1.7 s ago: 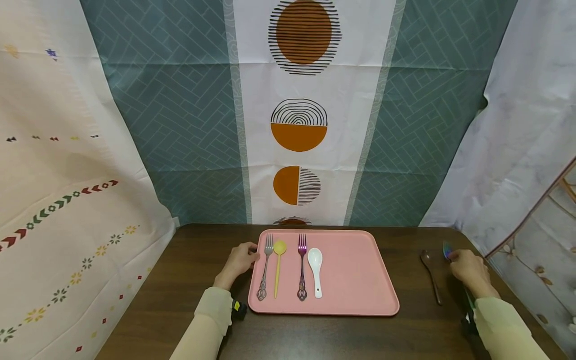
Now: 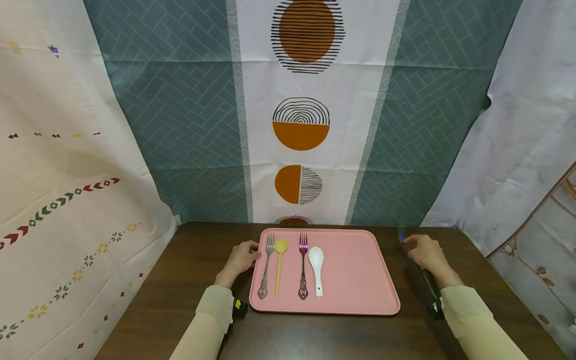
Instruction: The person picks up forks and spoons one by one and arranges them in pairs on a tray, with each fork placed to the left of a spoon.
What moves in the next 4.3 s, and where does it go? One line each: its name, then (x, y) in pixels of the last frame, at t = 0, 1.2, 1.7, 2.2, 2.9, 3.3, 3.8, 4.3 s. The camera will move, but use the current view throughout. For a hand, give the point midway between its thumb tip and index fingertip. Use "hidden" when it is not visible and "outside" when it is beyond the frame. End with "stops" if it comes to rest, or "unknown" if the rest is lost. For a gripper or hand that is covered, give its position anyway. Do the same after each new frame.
iridescent metal fork: (418, 264) (391, 261) (380, 260) (372, 261) (360, 264) (355, 266) (350, 267) (346, 268)
right hand: (408, 248) (381, 247) (370, 247) (363, 250) (353, 254) (347, 255) (341, 254) (339, 257)

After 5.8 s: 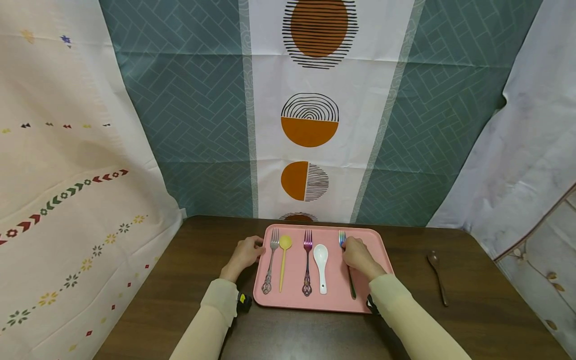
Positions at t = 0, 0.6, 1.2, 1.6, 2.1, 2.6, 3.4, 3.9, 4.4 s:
right hand: (341, 254) (342, 255) (342, 251) (352, 244) (372, 239) (387, 241) (413, 245) unknown

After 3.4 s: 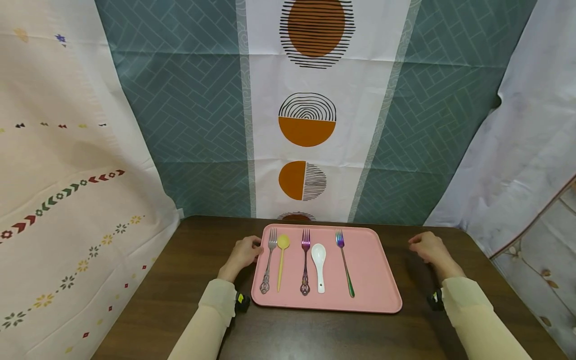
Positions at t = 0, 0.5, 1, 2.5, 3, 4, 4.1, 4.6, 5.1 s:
dark wooden spoon: hidden hidden (438, 275) (432, 271) (421, 267) (394, 262) (391, 262) (379, 260) (368, 262)

